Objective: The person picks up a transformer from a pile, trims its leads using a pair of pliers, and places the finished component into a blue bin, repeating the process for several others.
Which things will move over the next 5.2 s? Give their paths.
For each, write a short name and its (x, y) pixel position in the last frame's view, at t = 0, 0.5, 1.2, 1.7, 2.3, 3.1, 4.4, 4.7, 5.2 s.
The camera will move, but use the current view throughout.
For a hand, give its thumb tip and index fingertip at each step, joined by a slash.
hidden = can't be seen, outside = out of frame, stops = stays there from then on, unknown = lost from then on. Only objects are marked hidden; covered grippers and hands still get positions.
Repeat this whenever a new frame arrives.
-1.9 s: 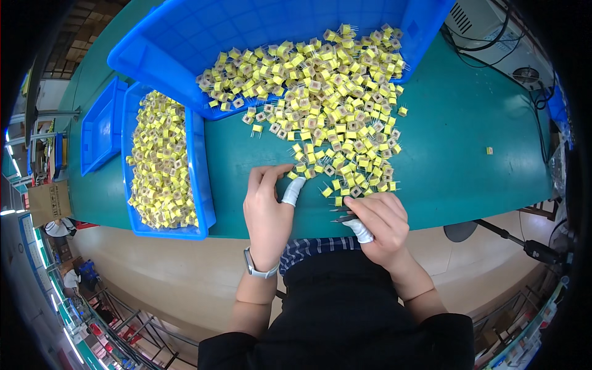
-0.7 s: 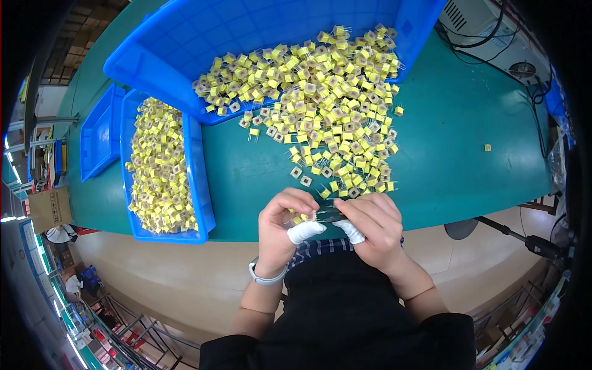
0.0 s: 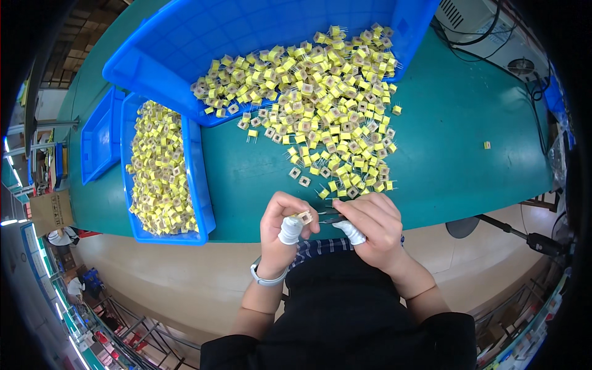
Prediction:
small metal cutting pliers: (331, 216) (331, 219) (331, 219) (362, 215) (364, 217) (337, 212) (341, 213) (337, 217) (350, 213)
small yellow transformer: (304, 218) (311, 221) (297, 216) (259, 192) hidden hidden hidden hidden hidden
small yellow transformer: (294, 173) (294, 173) (294, 173) (294, 173) (294, 173) (313, 212) (313, 214) (321, 220) (292, 209)
left hand: (307, 214)/(298, 209) (304, 215)/(308, 212) (280, 203)/(304, 206) (252, 184)/(265, 186) (294, 184)/(288, 169) (324, 224)/(312, 204) (304, 211)/(322, 190) (313, 218)/(326, 188) (266, 199)/(290, 201)
right hand: (339, 221)/(337, 202) (343, 223)/(335, 206) (343, 222)/(336, 205) (345, 219)/(350, 191) (351, 217)/(356, 192) (346, 216)/(341, 196) (344, 218)/(342, 196) (342, 223)/(336, 201) (349, 218)/(344, 196)

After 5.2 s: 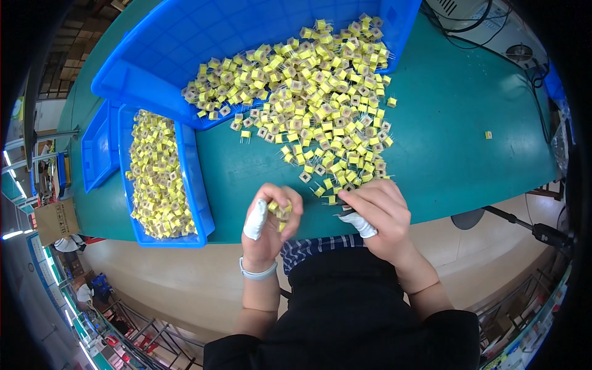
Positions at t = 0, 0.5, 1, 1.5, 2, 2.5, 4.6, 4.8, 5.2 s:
small metal cutting pliers: (347, 210) (348, 209) (347, 209) (346, 209) (346, 209) (337, 213) (333, 221) (337, 218) (347, 214)
small yellow transformer: (319, 191) (319, 191) (307, 188) (295, 185) (292, 201) (315, 214) (315, 224) (301, 209) hidden
left hand: (260, 199)/(285, 201) (315, 200)/(313, 185) (292, 197)/(294, 183) (288, 187)/(287, 172) (297, 206)/(284, 195) (318, 220)/(300, 206) (306, 210)/(310, 213) (281, 197)/(304, 202) (294, 185)/(286, 180)
right hand: (346, 216)/(340, 193) (349, 213)/(343, 190) (343, 214)/(343, 190) (342, 214)/(342, 189) (341, 215)/(342, 190) (345, 219)/(339, 197) (339, 226)/(333, 206) (341, 222)/(337, 201) (344, 217)/(346, 194)

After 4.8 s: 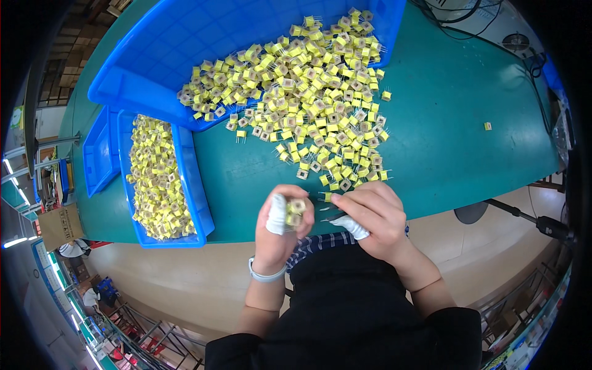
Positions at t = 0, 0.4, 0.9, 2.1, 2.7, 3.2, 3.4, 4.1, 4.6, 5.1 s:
small yellow transformer: (302, 174) (302, 174) (303, 178) (315, 214) (311, 223) (310, 230) (314, 229) (304, 214) hidden hidden
left hand: (276, 195)/(301, 199) (290, 183)/(283, 178) (300, 187)/(293, 177) (321, 223)/(309, 208) (308, 219)/(301, 212) (300, 212)/(311, 219) (303, 211)/(315, 219) (276, 206)/(306, 207) (299, 180)/(290, 175) (302, 182)/(295, 169)
right hand: (338, 219)/(333, 198) (340, 213)/(342, 190) (340, 213)/(340, 189) (340, 218)/(332, 197) (338, 221)/(333, 200) (341, 225)/(333, 208) (342, 224)/(333, 207) (343, 221)/(336, 202) (341, 218)/(341, 195) (341, 219)/(341, 196)

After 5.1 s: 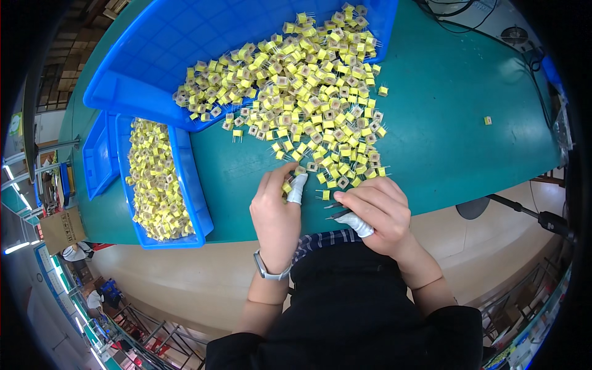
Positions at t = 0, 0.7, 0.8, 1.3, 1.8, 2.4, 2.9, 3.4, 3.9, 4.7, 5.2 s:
small yellow transformer: (300, 170) (311, 204) (312, 207) (312, 209) (307, 214) (314, 221) (291, 212) hidden hidden hidden hidden
small yellow transformer: (312, 166) (312, 166) (312, 166) (312, 166) (312, 166) (312, 166) (312, 166) (312, 166) (313, 191) (309, 199) (313, 203)
left hand: (299, 180)/(292, 167) (321, 214)/(300, 200) (322, 217)/(300, 201) (323, 218)/(306, 201) (307, 213)/(307, 205) (313, 214)/(308, 209) (256, 195)/(296, 194) (309, 183)/(301, 162) (309, 198)/(303, 185) (310, 208)/(309, 189) (316, 212)/(310, 195)

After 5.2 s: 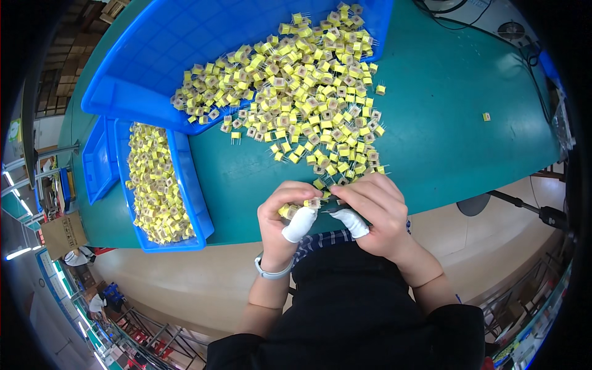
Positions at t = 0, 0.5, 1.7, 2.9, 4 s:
small metal cutting pliers: (333, 206) (332, 206) (331, 213) (359, 191) (350, 202)
small yellow transformer: (313, 203) (314, 205) (309, 219) hidden hidden
left hand: (316, 212)/(310, 195) (317, 210)/(308, 193) (290, 198)/(306, 210) (234, 190)/(218, 174) (320, 234)/(301, 212)
right hand: (337, 211)/(335, 188) (335, 212)/(334, 191) (340, 215)/(332, 199) (350, 197)/(353, 173) (345, 209)/(346, 185)

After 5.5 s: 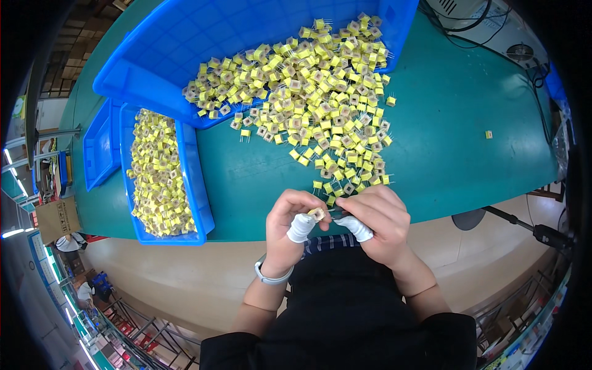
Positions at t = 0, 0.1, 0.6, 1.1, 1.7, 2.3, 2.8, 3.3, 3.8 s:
small yellow transformer: (294, 154) (294, 154) (294, 154) (294, 154) (294, 154) (294, 167) (292, 188) (292, 191) hidden
small yellow transformer: (303, 161) (303, 161) (303, 161) (303, 161) (303, 161) (301, 172) (302, 188) (304, 196) (295, 199)
left hand: (314, 216)/(312, 203) (314, 218)/(313, 205) (314, 213)/(312, 209) (312, 214)/(314, 210) (280, 177)/(288, 177) (302, 182)/(293, 168) (305, 197)/(288, 184) (310, 204)/(295, 181) (305, 206)/(291, 190)

